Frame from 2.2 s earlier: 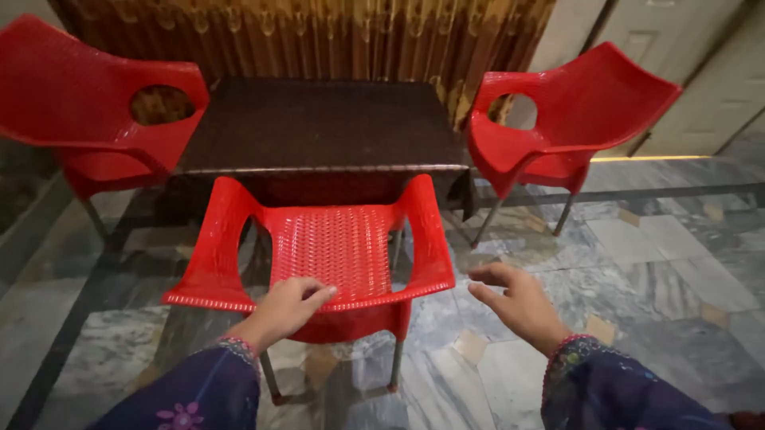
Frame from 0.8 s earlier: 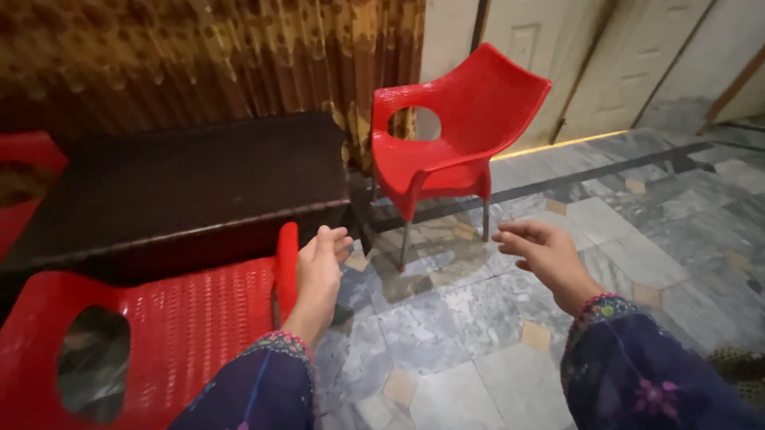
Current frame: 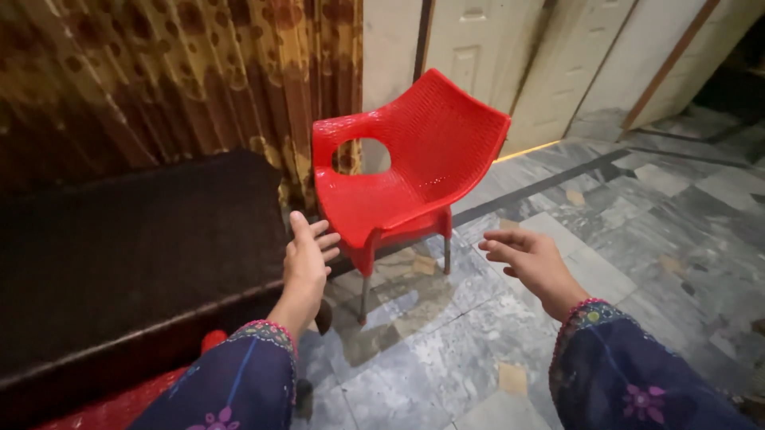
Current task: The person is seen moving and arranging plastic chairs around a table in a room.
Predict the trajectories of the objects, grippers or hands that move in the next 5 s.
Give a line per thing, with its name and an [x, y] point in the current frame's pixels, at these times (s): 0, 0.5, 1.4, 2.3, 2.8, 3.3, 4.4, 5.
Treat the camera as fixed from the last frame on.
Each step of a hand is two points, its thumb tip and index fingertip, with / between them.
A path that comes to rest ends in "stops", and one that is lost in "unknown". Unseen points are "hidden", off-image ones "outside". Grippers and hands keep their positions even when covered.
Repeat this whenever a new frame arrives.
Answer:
red plastic chair: [400, 179] [400, 179] [400, 179] [400, 179] [400, 179] [400, 179] [386, 145] [359, 142]
left hand: [294, 215]/[328, 223] [325, 166]/[342, 176] [438, 87]/[432, 110] [469, 52]/[460, 72] [490, 89]/[465, 89] [487, 92]/[461, 84] [455, 70]/[420, 79] [427, 74]/[409, 74]
right hand: [494, 244]/[487, 238] [490, 204]/[485, 202] [530, 125]/[522, 124] [529, 72]/[525, 72] [534, 66]/[527, 64] [530, 59]/[520, 52] [454, 62]/[431, 54] [412, 58]/[406, 61]

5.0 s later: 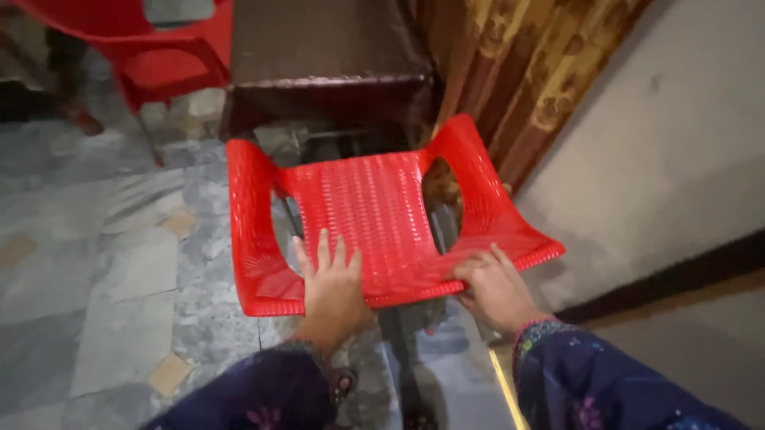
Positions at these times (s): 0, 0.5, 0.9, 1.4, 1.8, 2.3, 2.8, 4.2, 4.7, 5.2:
red plastic chair: [377, 233] [364, 223] [359, 209] [356, 205] [351, 199] [352, 199] [357, 191] [340, 177] [371, 152] [371, 152]
gold and brown floral curtain: [526, 72] [526, 72] [526, 72] [526, 72] [526, 72] [526, 72] [526, 72] [526, 72] [526, 72] outside
left hand: [375, 315]/[353, 248] [337, 298]/[340, 225] [326, 266]/[320, 205] [332, 254]/[313, 199] [329, 249]/[307, 194] [331, 255]/[310, 193] [331, 246]/[323, 189] [406, 190]/[377, 149] [542, 124]/[513, 80] [595, 123]/[597, 91]
right hand: [459, 299]/[444, 277] [446, 276]/[427, 264] [428, 257]/[414, 248] [417, 254]/[407, 242] [416, 242]/[402, 233] [417, 240]/[405, 234] [425, 233]/[416, 229] [466, 181]/[471, 162] [602, 101]/[615, 74] [626, 82]/[625, 65]

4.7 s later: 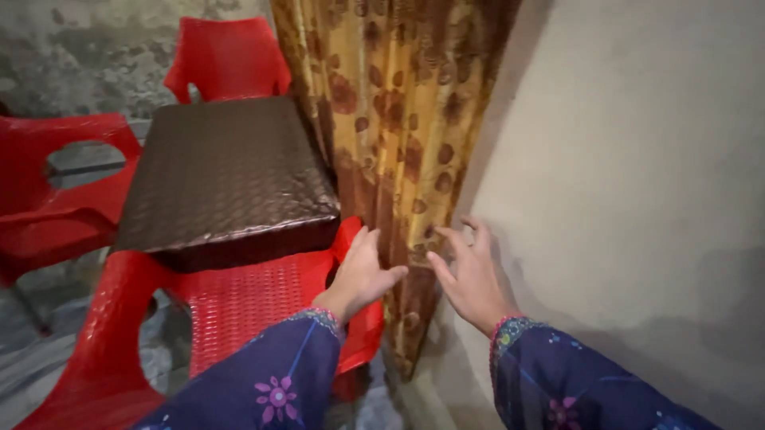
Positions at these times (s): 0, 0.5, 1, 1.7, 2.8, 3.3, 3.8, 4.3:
red plastic chair: [233, 322] [233, 322] [233, 322] [233, 322] [278, 308] [286, 311] [281, 315] [279, 316]
gold and brown floral curtain: [388, 125] [406, 128] [428, 138] [435, 147] [407, 170] stops
left hand: [404, 271]/[374, 230] [453, 264]/[450, 232] [478, 288]/[471, 252] [486, 301]/[490, 266] [329, 359]/[324, 340] [237, 385]/[249, 355] [232, 380]/[240, 371] [245, 377]/[243, 373]
right hand: [431, 256]/[440, 228] [456, 232]/[460, 212] [481, 251]/[490, 249] [496, 274]/[507, 251] [355, 373]/[356, 336] [325, 416]/[337, 332] [329, 402]/[333, 340] [327, 398]/[338, 341]

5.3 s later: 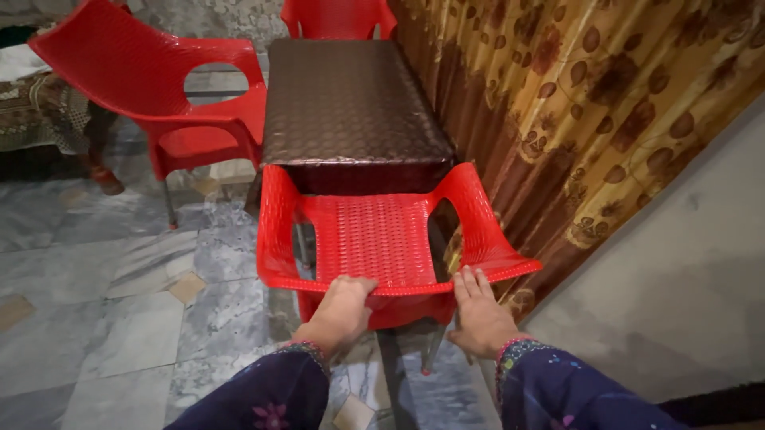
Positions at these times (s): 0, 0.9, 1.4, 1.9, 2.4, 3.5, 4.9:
red plastic chair: [382, 248] [396, 250] [404, 246] [408, 248] [403, 246] [388, 253] [392, 253]
left hand: [366, 310]/[375, 285] [363, 329]/[362, 278] [351, 329]/[347, 272] [354, 331]/[351, 271] [341, 320]/[352, 277] [315, 315]/[320, 276] [303, 298]/[309, 291]
right hand: [451, 338]/[459, 273] [458, 341]/[456, 278] [461, 324]/[452, 269] [445, 318]/[453, 273] [447, 319]/[451, 281] [471, 313]/[461, 280] [455, 313]/[453, 286]

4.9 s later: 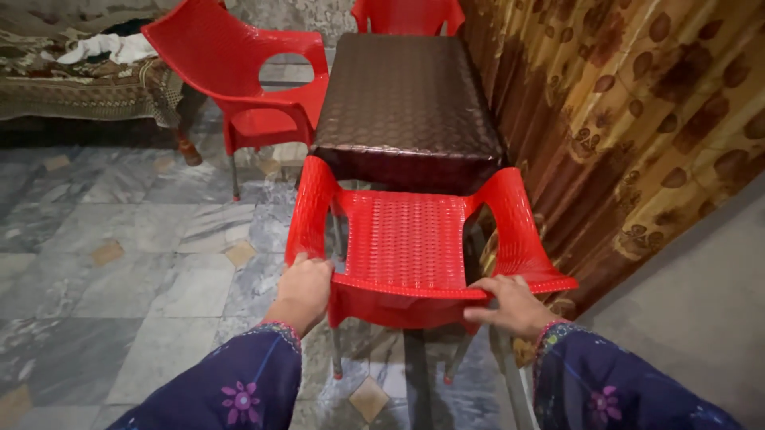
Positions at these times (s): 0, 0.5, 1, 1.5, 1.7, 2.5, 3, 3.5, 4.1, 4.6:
red plastic chair: [412, 248] [408, 245] [407, 245] [405, 242] [405, 241] [409, 240] [412, 237] [412, 235] [414, 209] [414, 209]
left hand: [322, 281]/[328, 276] [320, 282]/[327, 274] [319, 283]/[323, 278] [327, 296]/[327, 279] [327, 295]/[326, 278] [338, 289]/[341, 272] [340, 286]/[345, 268] [343, 291]/[340, 252] [333, 282]/[328, 236] [265, 251]/[249, 202]
right hand: [469, 317]/[470, 289] [497, 293]/[486, 279] [497, 298]/[489, 282] [482, 302]/[480, 288] [487, 299]/[483, 287] [496, 298]/[492, 282] [504, 296]/[493, 281] [490, 299]/[491, 270] [441, 253]/[451, 241] [389, 240]/[402, 225]

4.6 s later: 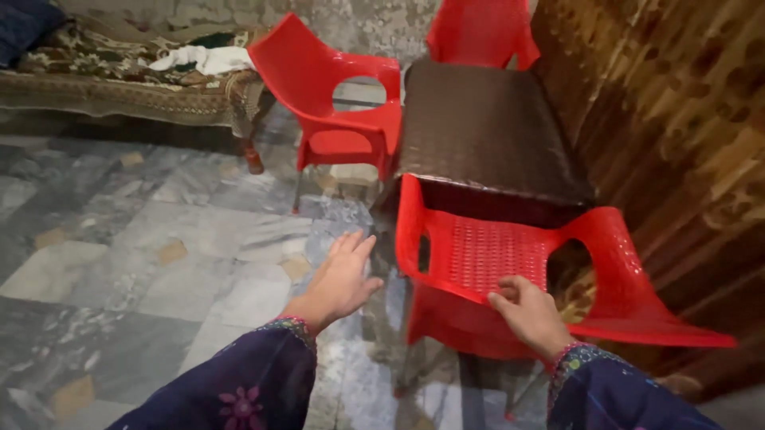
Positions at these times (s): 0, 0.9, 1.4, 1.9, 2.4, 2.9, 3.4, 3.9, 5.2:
red plastic chair: [335, 105] [335, 105] [335, 105] [335, 105] [335, 105] [335, 105] [335, 105] [335, 105] [361, 79]
left hand: [378, 285]/[370, 236] [335, 201]/[326, 161] [338, 165]/[327, 131] [330, 121]/[322, 90] [300, 84]/[298, 58] [288, 51]/[288, 29] [281, 27]/[289, 10] [296, 25]/[312, 9] [292, 31]/[318, 35]
right hand: [493, 295]/[504, 281] [411, 205]/[417, 188] [400, 171]/[403, 156] [373, 132]/[377, 120] [334, 96]/[341, 87] [316, 61]/[324, 54] [310, 36]/[318, 32] [318, 24]/[327, 23] [282, 25]/[296, 35]

